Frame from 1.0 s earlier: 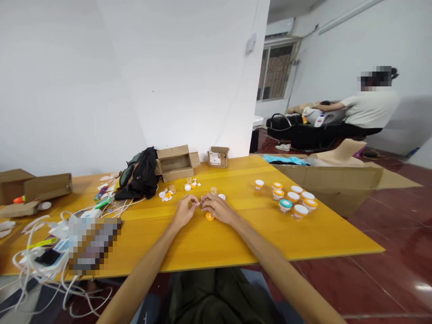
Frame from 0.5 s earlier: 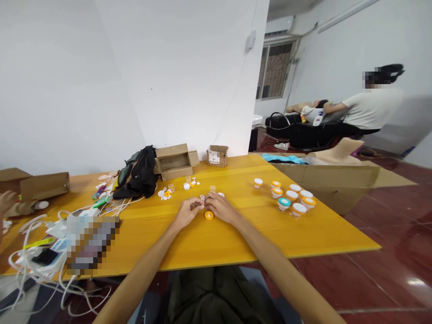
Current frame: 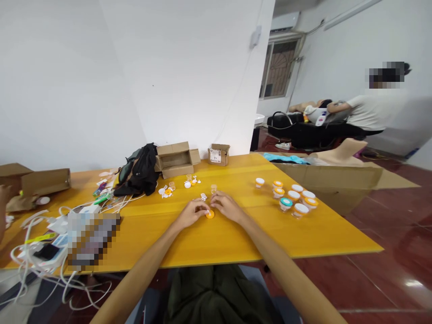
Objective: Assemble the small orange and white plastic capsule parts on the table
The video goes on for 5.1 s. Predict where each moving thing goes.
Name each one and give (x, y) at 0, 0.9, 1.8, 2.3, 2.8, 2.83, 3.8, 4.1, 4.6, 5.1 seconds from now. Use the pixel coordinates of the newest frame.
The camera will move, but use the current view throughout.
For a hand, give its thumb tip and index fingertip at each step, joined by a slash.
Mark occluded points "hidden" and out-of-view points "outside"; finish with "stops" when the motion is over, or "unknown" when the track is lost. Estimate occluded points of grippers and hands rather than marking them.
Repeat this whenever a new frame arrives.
right hand: (211, 204)/(210, 208) (209, 213)/(210, 217) (211, 212)/(210, 217) (212, 213)/(209, 218) (212, 213)/(210, 217) (211, 213)/(210, 217) (212, 212)/(209, 217) (213, 214)/(208, 218) (212, 217)/(207, 217) (214, 214)/(209, 216)

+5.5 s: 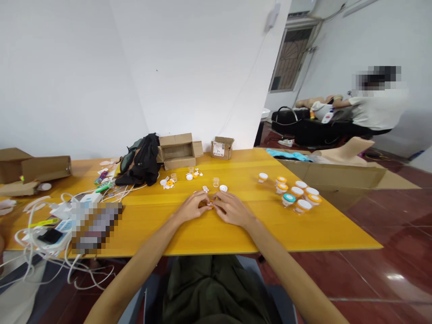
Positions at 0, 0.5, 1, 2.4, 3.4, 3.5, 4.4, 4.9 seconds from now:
left hand: (212, 207)/(209, 208) (212, 207)/(210, 208) (209, 207)/(209, 203) (195, 196)/(202, 196) (204, 196)/(206, 200) (206, 198)/(208, 202) (206, 200)/(209, 204) (206, 204)/(209, 207)
right hand: (216, 206)/(209, 208) (215, 205)/(209, 207) (217, 200)/(212, 202) (214, 196)/(202, 193) (207, 209)/(206, 203) stops

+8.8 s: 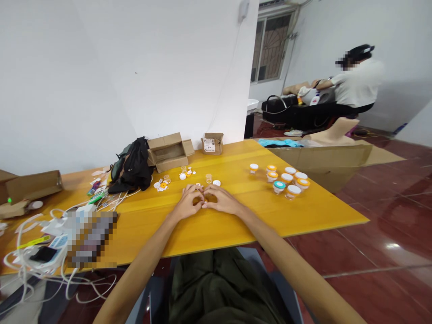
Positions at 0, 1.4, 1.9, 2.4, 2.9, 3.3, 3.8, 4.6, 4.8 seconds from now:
white round capsule lid: (217, 183) (209, 191) (205, 195) (203, 199) stops
left hand: (202, 203)/(204, 205) (204, 206)/(204, 197) (206, 206)/(205, 196) (207, 204)/(205, 197) (207, 205)/(205, 197) (206, 205)/(205, 198) (206, 205)/(205, 198) (205, 204)/(207, 196) (206, 204)/(207, 195)
right hand: (201, 206)/(202, 201) (209, 190)/(213, 193) (203, 195)/(208, 199) (201, 201)/(203, 205) (203, 201)/(202, 200) stops

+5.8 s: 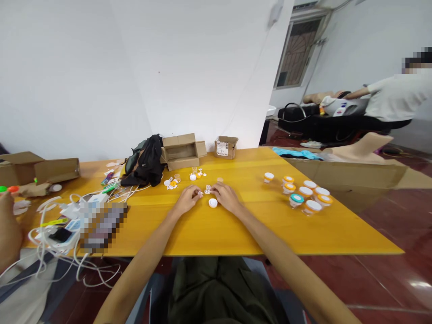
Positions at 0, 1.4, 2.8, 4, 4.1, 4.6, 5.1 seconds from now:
left hand: (202, 195)/(202, 195) (210, 194)/(206, 194) (210, 196)/(204, 193) (210, 196)/(205, 194) (210, 197)/(205, 195) (209, 195)/(205, 193) (204, 194)/(200, 192)

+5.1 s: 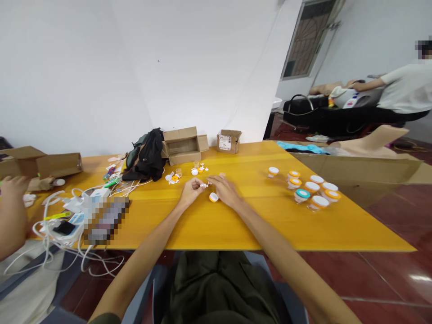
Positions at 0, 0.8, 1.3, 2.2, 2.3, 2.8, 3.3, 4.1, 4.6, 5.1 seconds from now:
white perforated plastic insert: (203, 185) (203, 184) (206, 185) (207, 187) (207, 187) (208, 187) (208, 188) stops
left hand: (206, 188)/(202, 187) (207, 187)/(203, 185) (209, 189)/(208, 183) (209, 192)/(209, 187) (209, 192)/(209, 187) (211, 191)/(210, 188) (212, 191)/(210, 190) (211, 189)/(207, 190) (211, 190)/(208, 189) (212, 206)/(209, 197)
right hand: (215, 185)/(203, 183) (208, 187)/(205, 189) stops

